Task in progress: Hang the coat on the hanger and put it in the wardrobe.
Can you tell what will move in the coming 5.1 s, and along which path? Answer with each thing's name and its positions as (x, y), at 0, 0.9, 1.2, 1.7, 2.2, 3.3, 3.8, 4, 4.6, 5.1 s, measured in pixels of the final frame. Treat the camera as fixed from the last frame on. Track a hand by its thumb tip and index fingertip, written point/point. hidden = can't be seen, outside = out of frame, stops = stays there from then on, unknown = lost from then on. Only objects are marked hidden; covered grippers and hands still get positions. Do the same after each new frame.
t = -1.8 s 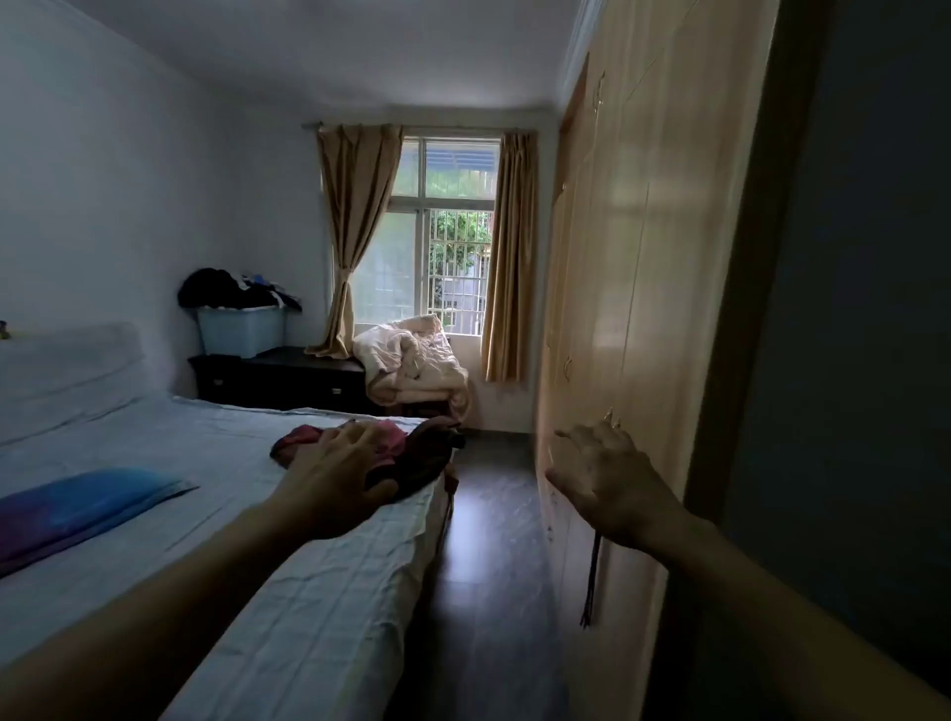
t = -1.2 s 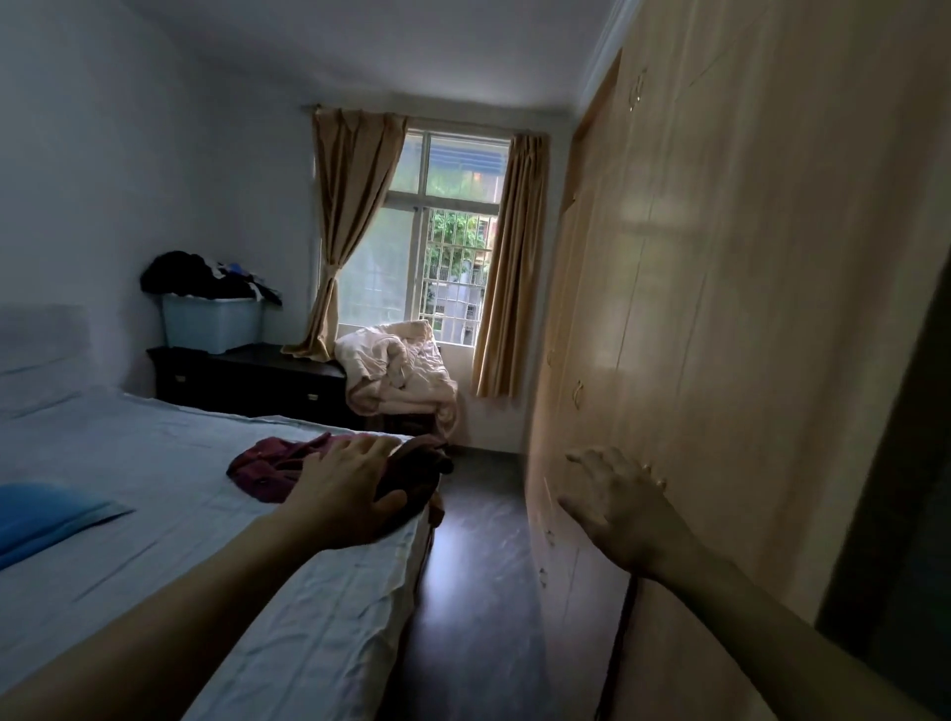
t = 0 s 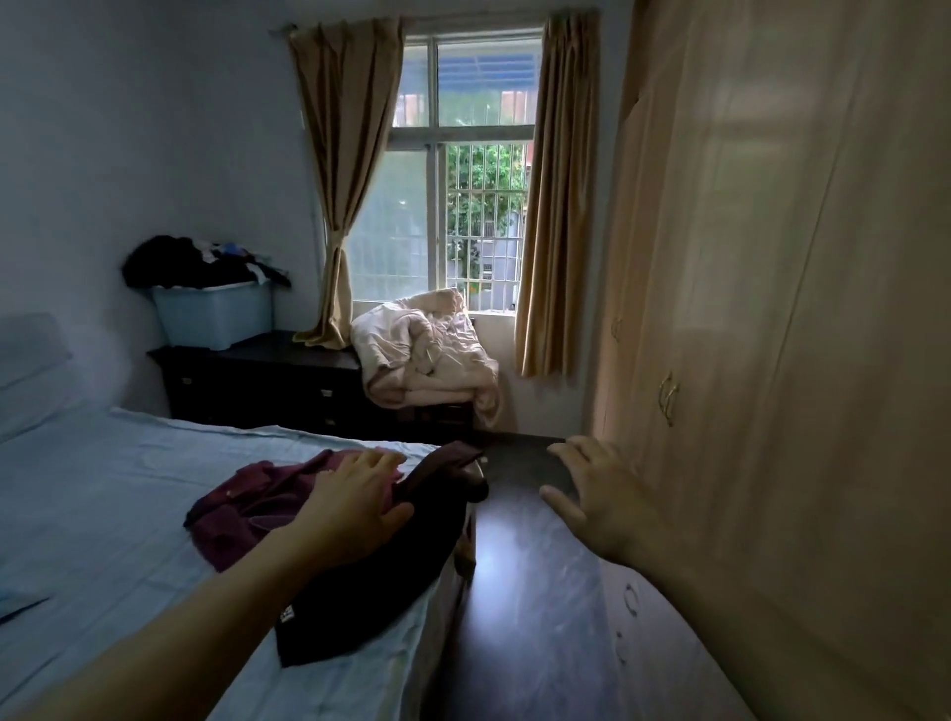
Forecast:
left hand: (416, 503)/(406, 451) (476, 382)/(468, 362) (492, 346)/(485, 333) (493, 335)/(487, 329) (481, 324)/(475, 320) (416, 318)/(405, 316) (370, 328)/(360, 328) (354, 331)/(345, 333) (356, 345)/(351, 348) (353, 373)/(350, 380)
right hand: (539, 486)/(549, 444) (522, 370)/(526, 353) (529, 334)/(531, 322) (519, 323)/(520, 315) (500, 312)/(501, 308) (426, 309)/(419, 306) (374, 317)/(362, 313) (355, 320)/(342, 318) (341, 332)/(327, 332) (332, 354)/(319, 355)

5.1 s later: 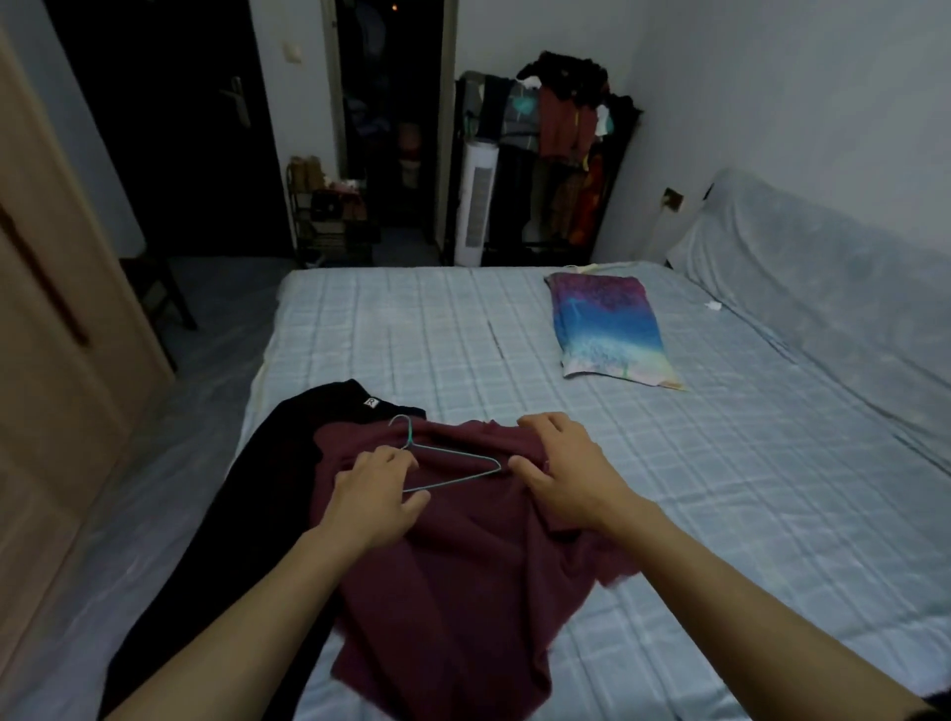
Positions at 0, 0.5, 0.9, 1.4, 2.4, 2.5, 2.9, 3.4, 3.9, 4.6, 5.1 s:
teal wire hanger: (423, 459) (423, 459) (423, 459) (423, 459) (430, 447) (430, 437) (440, 435) (442, 436) (438, 436) (422, 437) (421, 442)
left hand: (431, 488)/(418, 461) (403, 445)/(390, 429) (431, 408)/(419, 397) (425, 411)/(419, 403) (417, 448)/(422, 444) (423, 432)/(425, 434) (443, 426)/(445, 425) (444, 424)/(447, 422) (415, 439)/(414, 436) (342, 467)/(327, 461) (337, 468)/(340, 464)
right hand: (512, 456)/(518, 420) (468, 419)/(471, 394) (483, 387)/(484, 374) (469, 400)/(473, 388) (483, 431)/(482, 426) (483, 424)/(482, 419) (483, 419)/(478, 414) (485, 438)/(479, 420) (473, 441)/(464, 435) (428, 435)/(419, 420) (392, 451)/(394, 453)

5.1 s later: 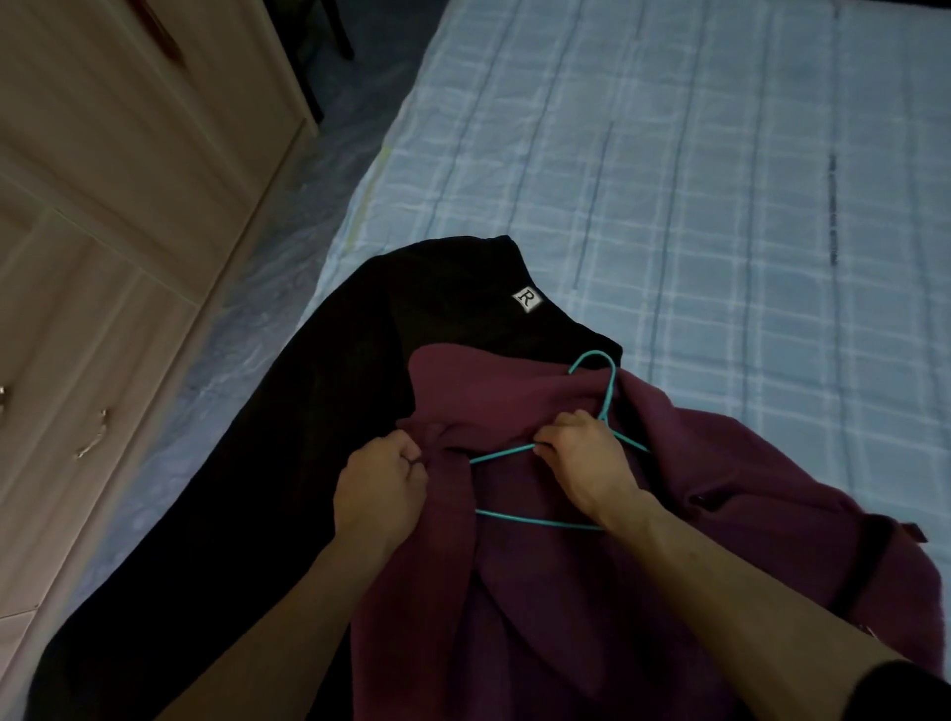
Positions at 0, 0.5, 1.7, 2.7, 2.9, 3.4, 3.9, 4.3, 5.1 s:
maroon coat: (587, 580) (643, 580) (605, 581) (728, 547) (893, 598) hidden hidden hidden hidden
teal wire hanger: (597, 443) (621, 423) (616, 435) outside hidden hidden hidden hidden hidden
left hand: (416, 467)/(420, 467) (578, 547)/(574, 548) (518, 439)/(530, 433) (581, 404)/(663, 358) unknown
right hand: (534, 444)/(536, 442) (570, 425)/(570, 417) (703, 488)/(695, 447) outside unknown

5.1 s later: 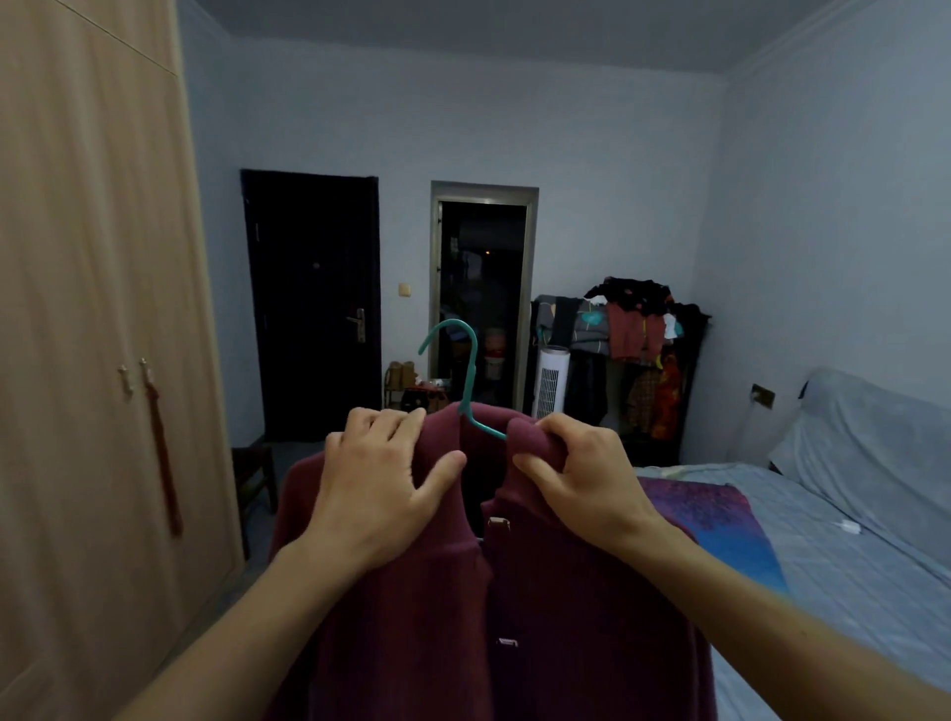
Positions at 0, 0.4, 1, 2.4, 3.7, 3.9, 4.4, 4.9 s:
maroon coat: (490, 595) (479, 598) (471, 611) (468, 645) outside outside outside hidden
teal wire hanger: (468, 412) (469, 409) (434, 414) (435, 447) (438, 470) (447, 531) outside outside
left hand: (457, 451)/(426, 408) (495, 431)/(418, 392) (497, 450)/(437, 430) (414, 502)/(428, 463) (253, 551)/(268, 495) (207, 676)/(243, 633) outside unknown
right hand: (515, 449)/(523, 442) (510, 453)/(518, 439) (476, 494)/(487, 468) (511, 493)/(505, 487) (479, 540)/(495, 546) (495, 575)/(502, 579) outside outside

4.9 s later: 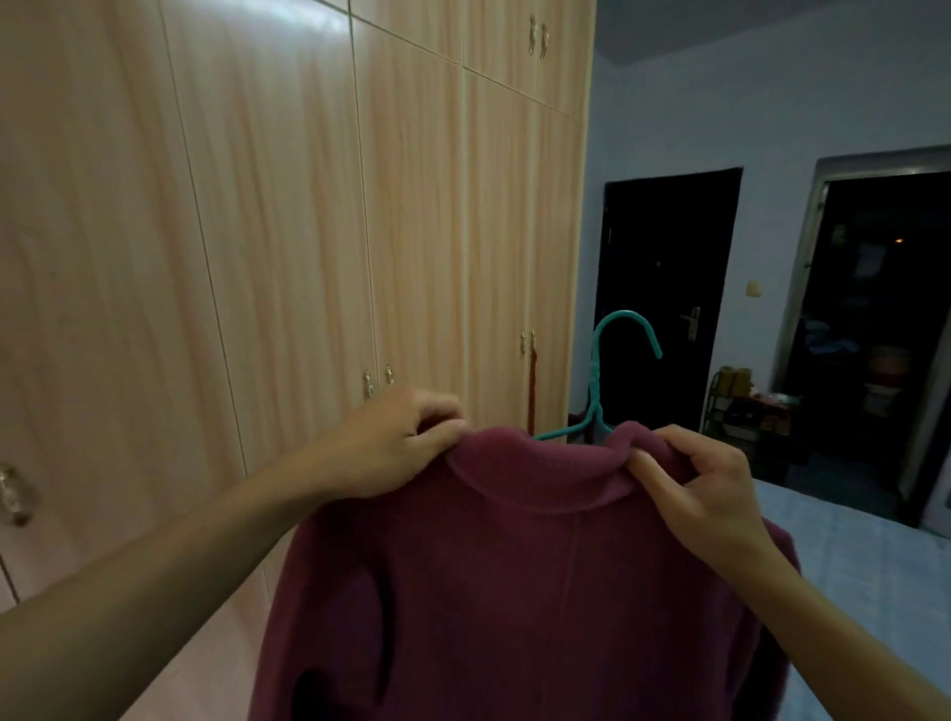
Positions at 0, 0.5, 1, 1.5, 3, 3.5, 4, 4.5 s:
maroon coat: (535, 595) (480, 562) (487, 565) (477, 565) (128, 599) (42, 548) outside outside
teal wire hanger: (594, 413) (542, 378) (547, 394) (538, 414) (166, 426) outside outside outside
left hand: (472, 424)/(465, 451) (352, 432)/(362, 431) (360, 421)/(358, 432) (439, 413)/(443, 420) (105, 475)/(128, 464) outside outside outside
right hand: (625, 446)/(625, 452) (575, 414)/(578, 425) (579, 420)/(579, 430) (562, 449)/(562, 458) (179, 452)/(209, 462) (54, 432)/(83, 434) outside outside

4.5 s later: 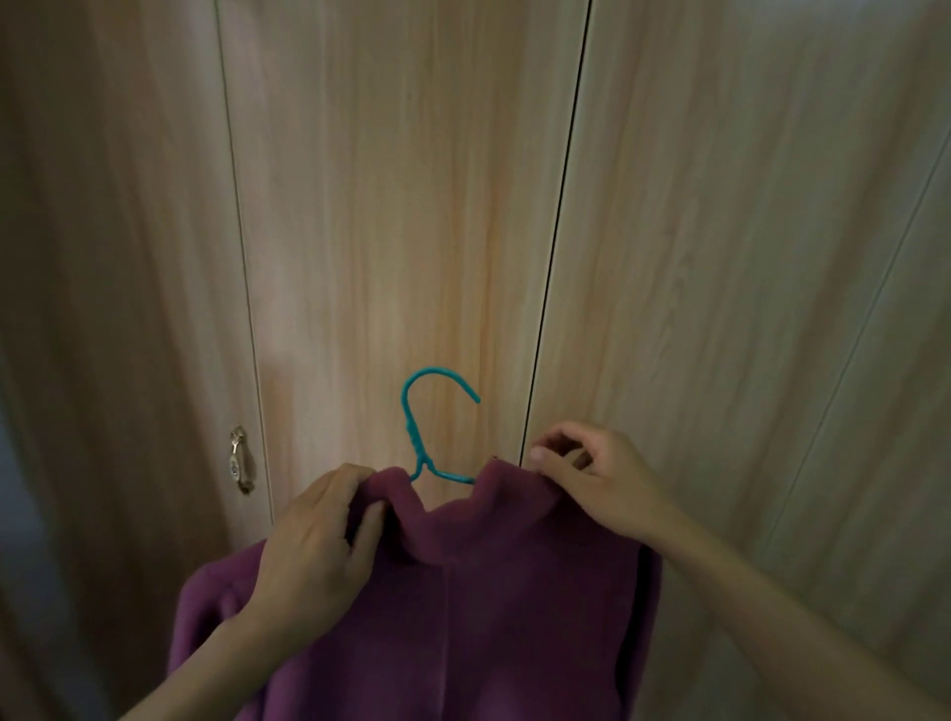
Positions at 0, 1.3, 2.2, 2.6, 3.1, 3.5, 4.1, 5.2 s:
maroon coat: (446, 610) (401, 679) outside outside outside outside outside (625, 534)
teal wire hanger: (423, 459) (410, 526) outside outside (615, 711) (614, 674) (672, 561) (652, 463)
light wood wardrobe door: (713, 297) (745, 382) (882, 391) outside outside outside stops
left hand: (380, 504)/(384, 489) (363, 566)/(367, 544) outside outside outside/(525, 702) (532, 709)/(531, 665) (633, 605)/(625, 581) (535, 355)/(546, 317)
right hand: (529, 453)/(531, 454) (525, 535)/(564, 509) outside/(758, 700) outside outside outside (778, 646)/(806, 638) (738, 517)/(739, 514)

